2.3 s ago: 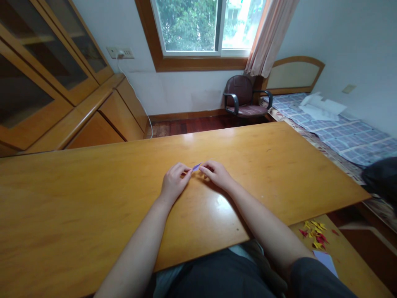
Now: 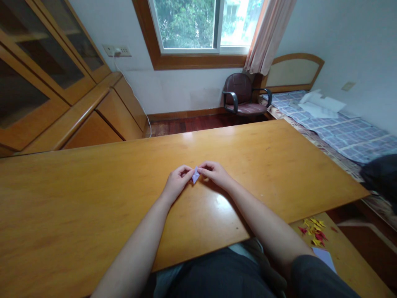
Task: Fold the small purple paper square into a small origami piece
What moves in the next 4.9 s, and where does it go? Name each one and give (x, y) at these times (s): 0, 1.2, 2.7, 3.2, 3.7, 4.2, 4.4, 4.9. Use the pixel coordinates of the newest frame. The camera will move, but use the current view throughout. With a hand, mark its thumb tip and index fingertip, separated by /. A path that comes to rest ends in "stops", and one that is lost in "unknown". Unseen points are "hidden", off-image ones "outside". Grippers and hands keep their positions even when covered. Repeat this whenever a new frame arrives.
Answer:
small folded purple paper: (196, 176) (194, 171) (196, 167) (196, 166) (194, 167) stops
left hand: (195, 171)/(194, 175) (191, 170)/(189, 166) (192, 168)/(190, 167) (193, 169)/(192, 168) (194, 169)/(194, 171) (196, 170)/(195, 174) (197, 171)/(195, 175) (193, 170)/(192, 173)
right hand: (198, 170)/(198, 172) (197, 169)/(198, 167) (197, 169)/(196, 161) (197, 168)/(196, 163) (198, 168)/(195, 165) (197, 168)/(197, 166) (198, 169)/(196, 169) (199, 168)/(196, 169)

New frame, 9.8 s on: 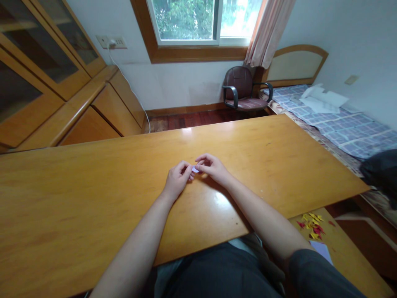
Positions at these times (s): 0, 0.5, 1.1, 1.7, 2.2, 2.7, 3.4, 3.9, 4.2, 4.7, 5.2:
right hand: (196, 167)/(196, 162) (197, 167)/(197, 161) (197, 167)/(197, 160) (196, 167)/(196, 160) (196, 169)/(196, 162) (197, 169)/(196, 161) (197, 168)/(198, 163) (198, 167)/(198, 161) (197, 169)/(197, 163) (195, 169)/(195, 168) (197, 169)/(198, 170)

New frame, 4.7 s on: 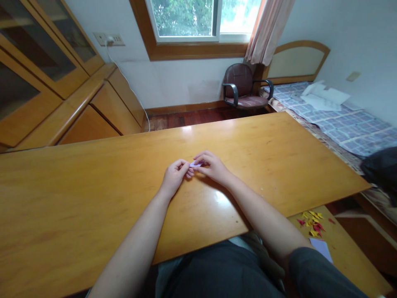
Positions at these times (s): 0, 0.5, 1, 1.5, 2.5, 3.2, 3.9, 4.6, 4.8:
left hand: (191, 163)/(191, 169) (194, 167)/(193, 172) (196, 170)/(194, 175) (197, 171)/(194, 176) (198, 173)/(194, 178) (198, 172)/(194, 176) (197, 168)/(195, 173) (192, 163)/(187, 161) (196, 167)/(192, 167)

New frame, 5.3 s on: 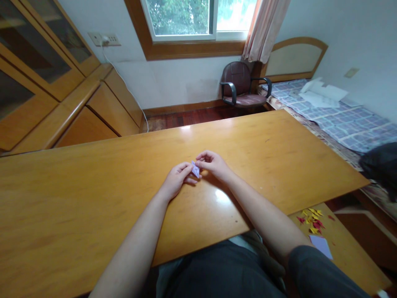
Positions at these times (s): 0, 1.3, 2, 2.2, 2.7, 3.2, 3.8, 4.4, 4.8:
right hand: (196, 164)/(198, 160) (195, 165)/(195, 163) (194, 166)/(191, 164) (194, 166)/(190, 163) (193, 166)/(193, 165) (194, 166)/(195, 166) (193, 166)/(195, 168) stops

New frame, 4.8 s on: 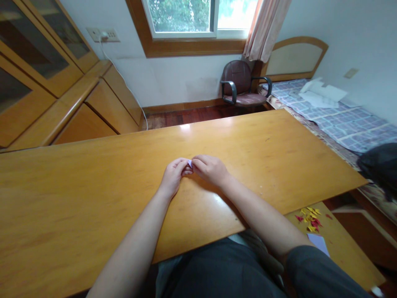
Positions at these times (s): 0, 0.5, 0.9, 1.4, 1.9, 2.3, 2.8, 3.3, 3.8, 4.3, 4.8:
right hand: (192, 166)/(194, 168) (192, 167)/(193, 168) (196, 158)/(194, 158) (192, 160)/(195, 162) (191, 161)/(196, 163) stops

